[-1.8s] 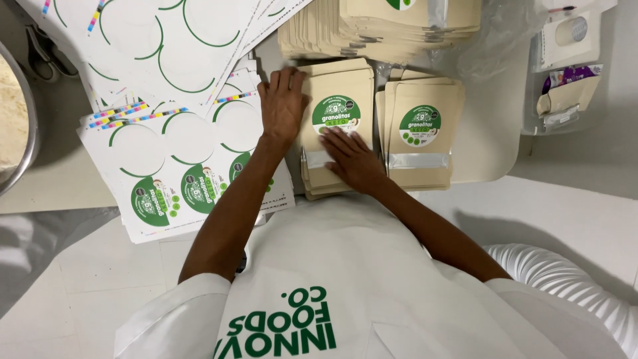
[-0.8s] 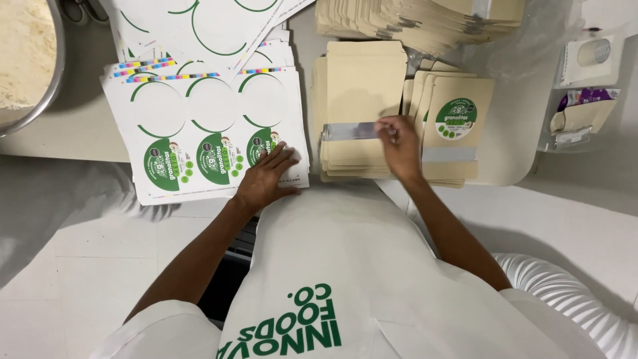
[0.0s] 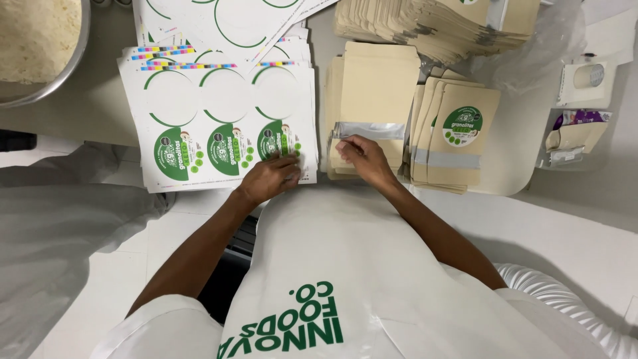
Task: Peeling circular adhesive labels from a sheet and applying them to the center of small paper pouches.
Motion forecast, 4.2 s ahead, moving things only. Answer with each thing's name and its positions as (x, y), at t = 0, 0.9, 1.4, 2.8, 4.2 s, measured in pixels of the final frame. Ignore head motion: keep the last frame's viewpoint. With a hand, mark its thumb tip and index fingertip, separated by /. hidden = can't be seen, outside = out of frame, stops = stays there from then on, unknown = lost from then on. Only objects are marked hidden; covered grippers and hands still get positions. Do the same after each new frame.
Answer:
white label sheet: (226, 127) (307, 87) (325, 96) (360, 24) outside
round green and white label: (278, 142) (299, 89) (408, 245) stops
round green and white label: (230, 149) (310, 131) (322, 128) (312, 219) (312, 219)
round green and white label: (178, 154) (279, 149) (284, 165) (264, 97) (383, 95)
left hand: (301, 176)/(301, 169) (278, 107)/(282, 119) (351, 141)/(342, 126) (242, 99)/(247, 95) (378, 79)/(373, 75)
right hand: (339, 143)/(337, 147) (395, 129)/(392, 123) (351, 134)/(347, 122) (324, 91)/(325, 71) (397, 96)/(403, 99)

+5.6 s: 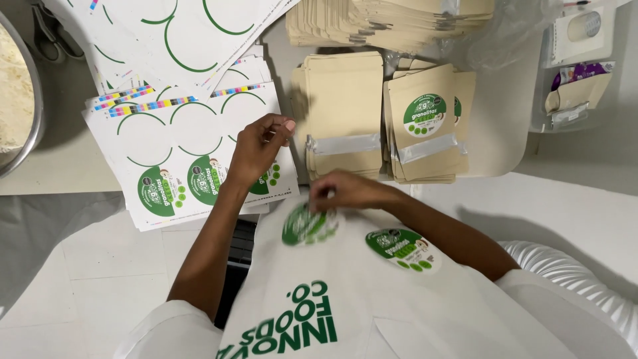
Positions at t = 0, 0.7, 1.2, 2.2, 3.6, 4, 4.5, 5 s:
kraft paper pouch: (344, 116) (344, 116) (344, 116) (434, 128) (437, 126) (437, 126) hidden hidden
kraft paper pouch: hidden hidden hidden (346, 112) (346, 112) (351, 112) (433, 122) (430, 121)
white label sheet: (196, 155) (196, 155) (196, 155) (196, 155) (196, 155) (196, 155) (196, 155) (242, 140)
round green and white label: (403, 249) (403, 249) (403, 249) (399, 246) (341, 102) (352, 106) (430, 111) (428, 110)
round green and white label: (309, 224) (345, 108) (345, 108) (433, 119) (434, 118) (434, 118) hidden hidden
round green and white label: (263, 177) (263, 177) (263, 177) (263, 177) (263, 177) (263, 177) (263, 177) (285, 146)
round green and white label: (207, 179) (207, 179) (207, 179) (207, 179) (207, 179) (207, 179) (207, 179) (256, 161)
round green and white label: (161, 190) (161, 190) (161, 190) (161, 190) (161, 190) (161, 190) (161, 190) (213, 184)
left hand: (291, 123)/(292, 124) (324, 89)/(319, 93) (322, 99)/(321, 88) (399, 219)/(402, 214) (316, 79)/(311, 55) (319, 73)/(313, 70) (283, 190)/(286, 185) (286, 168)/(287, 161)
right hand: (314, 212)/(311, 212) (360, 93)/(361, 98) (359, 94)/(378, 89) (453, 137)/(468, 128) (333, 113)/(335, 83) (369, 126)/(388, 113) (439, 124)/(455, 113) (296, 167)/(288, 155)

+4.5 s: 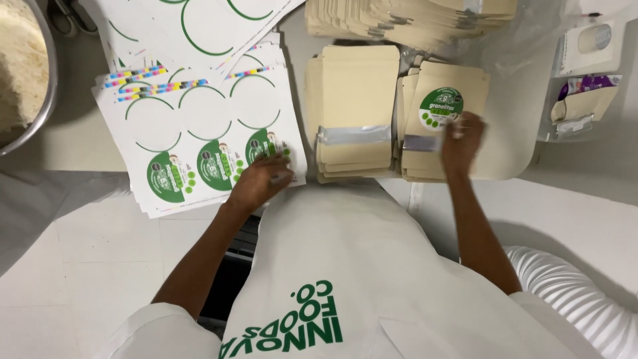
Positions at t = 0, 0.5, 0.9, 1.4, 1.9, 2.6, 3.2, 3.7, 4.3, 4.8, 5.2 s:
kraft paper pouch: (358, 106) (358, 106) (358, 106) (358, 106) (358, 106) (358, 106) (358, 106) (358, 106) (358, 106) (392, 93) (436, 118)
white label sheet: (207, 142) (250, 129) (273, 112) (296, 112) (302, 94) (319, 77) (261, 4) (222, 3) stops
round green and white label: (266, 148) (297, 133) (270, 117) (406, 247) stops
round green and white label: (220, 165) (259, 154) (269, 162) (298, 137) (261, 130) (315, 216) (315, 216) (315, 216) (315, 216) (315, 216) (340, 207)
round green and white label: (171, 177) (217, 173) (216, 179) (258, 169) (262, 180) (271, 145) (119, 116) (329, 116) (365, 94) (371, 93) (434, 113)
left hand: (291, 179)/(294, 175) (299, 154)/(301, 147) (230, 124)/(237, 127) (328, 161)/(318, 141) (224, 138)/(230, 134) (277, 162)/(277, 151) (113, 119)/(117, 109) (321, 132)/(300, 102) (344, 90)/(335, 88) (333, 61)/(337, 57) (350, 189)/(343, 193)
right hand: (450, 123)/(466, 112) (308, 154)/(300, 143) (353, 152)/(345, 143) (340, 141)/(339, 131) (344, 145)/(342, 128) (299, 158)/(299, 135) (259, 37)/(267, 32) (346, 113)/(350, 115) (376, 97)/(387, 97) (366, 140)/(369, 110) (456, 129)/(467, 118)

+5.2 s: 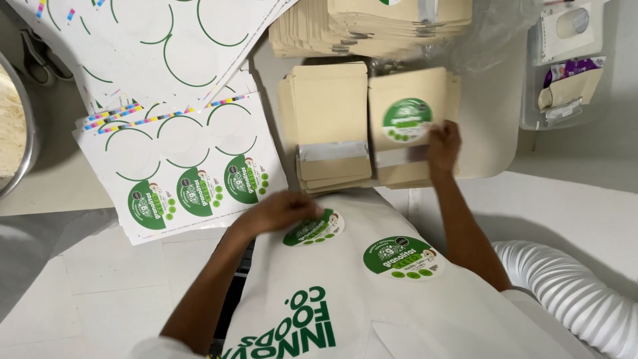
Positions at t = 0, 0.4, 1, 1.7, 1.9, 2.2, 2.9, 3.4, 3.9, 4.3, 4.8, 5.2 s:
kraft paper pouch: (332, 123) (332, 123) (332, 123) (333, 124) (365, 117) (421, 130) (423, 128) (423, 128) (423, 128) hidden hidden hidden
kraft paper pouch: hidden hidden hidden hidden hidden (330, 125) (330, 125) (330, 125) (333, 132) (418, 118) (418, 131) (418, 131)
white label sheet: (186, 168) (186, 168) (186, 168) (186, 168) (186, 168) (186, 168) (186, 168) (186, 168) (186, 168) (186, 168) (225, 159) (237, 145)
round green and white label: (403, 258) (403, 258) (403, 258) (403, 258) (403, 258) (395, 258) (340, 127) (335, 117) (334, 121) (419, 110) (419, 119) (419, 119)
round green and white label: (314, 227) (316, 232) (335, 111) (331, 113) (365, 110) (421, 122) (419, 120) (419, 120) (419, 120) hidden hidden hidden
round green and white label: (246, 178) (246, 178) (246, 178) (246, 178) (246, 178) (246, 178) (246, 178) (246, 178) (246, 178) (246, 178) (275, 160) (282, 155)
round green and white label: (199, 191) (199, 191) (199, 191) (199, 191) (199, 191) (199, 191) (199, 191) (199, 191) (199, 191) (199, 191) (236, 183) (240, 172)
round green and white label: (152, 203) (152, 203) (152, 203) (152, 203) (152, 203) (152, 203) (152, 203) (152, 203) (152, 203) (152, 203) (196, 201) (205, 186)
left hand: (320, 209)/(318, 212) (289, 159)/(287, 154) (318, 110)/(312, 115) (305, 77)/(302, 76) (327, 112)/(313, 84) (390, 242)/(390, 235) (317, 119)/(311, 129) (313, 108)/(305, 108) (307, 99)/(306, 89) (277, 207)/(275, 156) (296, 190)/(288, 176) (260, 177)/(263, 175)
right hand: (434, 132)/(443, 121) (313, 219)/(317, 220) (345, 104)/(352, 104) (346, 136)/(364, 113) (392, 123)/(396, 115) (445, 134)/(456, 129) (352, 119)/(356, 122) (352, 109)/(361, 113) (341, 155)/(353, 123) (449, 126)/(455, 118) (295, 178)/(287, 168) (304, 179)/(296, 168)

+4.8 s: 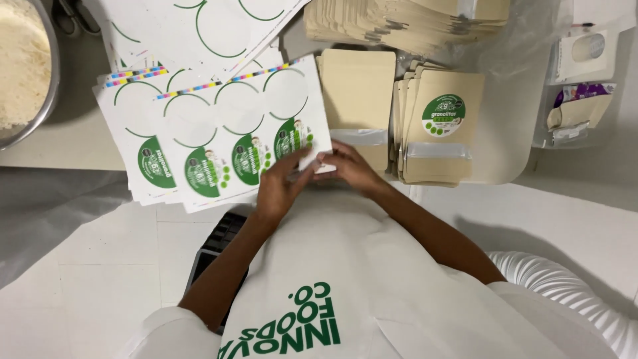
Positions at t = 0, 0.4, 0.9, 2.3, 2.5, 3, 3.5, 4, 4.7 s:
white label sheet: (244, 133) (256, 121) (294, 107) (283, 108) (283, 102) (331, 34) (283, 14) (227, 30) (235, 22)
round green and white label: (293, 140) (301, 135) (401, 270) (400, 241) stops
round green and white label: (251, 159) (258, 146) (307, 135) (314, 232) stops
round green and white label: (207, 173) (216, 161) (262, 164) (257, 172) (256, 170) (253, 131) (168, 68) (80, 72) (307, 116)
left hand: (319, 166)/(313, 151) (287, 148)/(289, 146) (372, 293)/(386, 282) (283, 183)/(269, 163) (268, 177)/(268, 166) (251, 148)/(248, 138) (129, 86)/(143, 91) (37, 102)/(49, 96) (306, 113)/(270, 80)
right hand: (317, 155)/(310, 145) (327, 156)/(319, 145) (334, 143)/(336, 132) (307, 154)/(301, 150) (280, 171)/(278, 155) (280, 132)/(269, 113) (272, 61)/(278, 56) (269, 37)/(274, 27) (326, 109)/(331, 112)

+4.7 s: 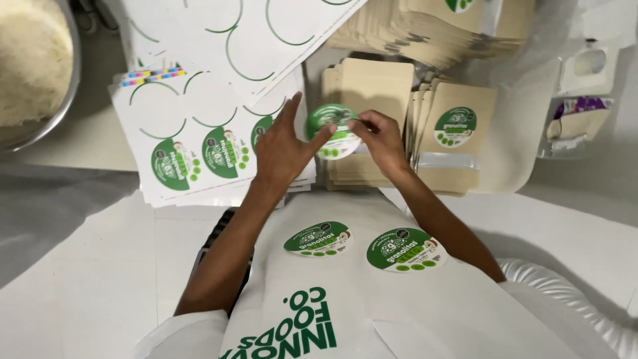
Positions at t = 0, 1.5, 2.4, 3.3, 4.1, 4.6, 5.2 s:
kraft paper pouch: (372, 120) (422, 122) (471, 136) (471, 136) hidden hidden hidden
kraft paper pouch: hidden (397, 116) (397, 116) (394, 121) (470, 137) stops
round green and white label: (406, 250) (406, 250) (406, 250) (406, 250) (387, 159) (381, 114) (379, 113)
round green and white label: (318, 239) (318, 239) (373, 118) (380, 116) (469, 131) stops
round green and white label: (334, 131) (423, 115) (470, 126) (470, 126) hidden hidden hidden
left hand: (334, 128)/(298, 93) (369, 96)/(359, 78) (370, 103)/(362, 114) (367, 77)/(365, 74) (393, 133)/(392, 122) (367, 108)/(357, 111) (355, 88)/(357, 74)
right hand: (348, 122)/(352, 124) (451, 130)/(457, 124) (403, 104)/(403, 107) (403, 141)/(423, 118) (405, 148)/(407, 145) (400, 110)/(402, 114) (367, 154)/(364, 133)

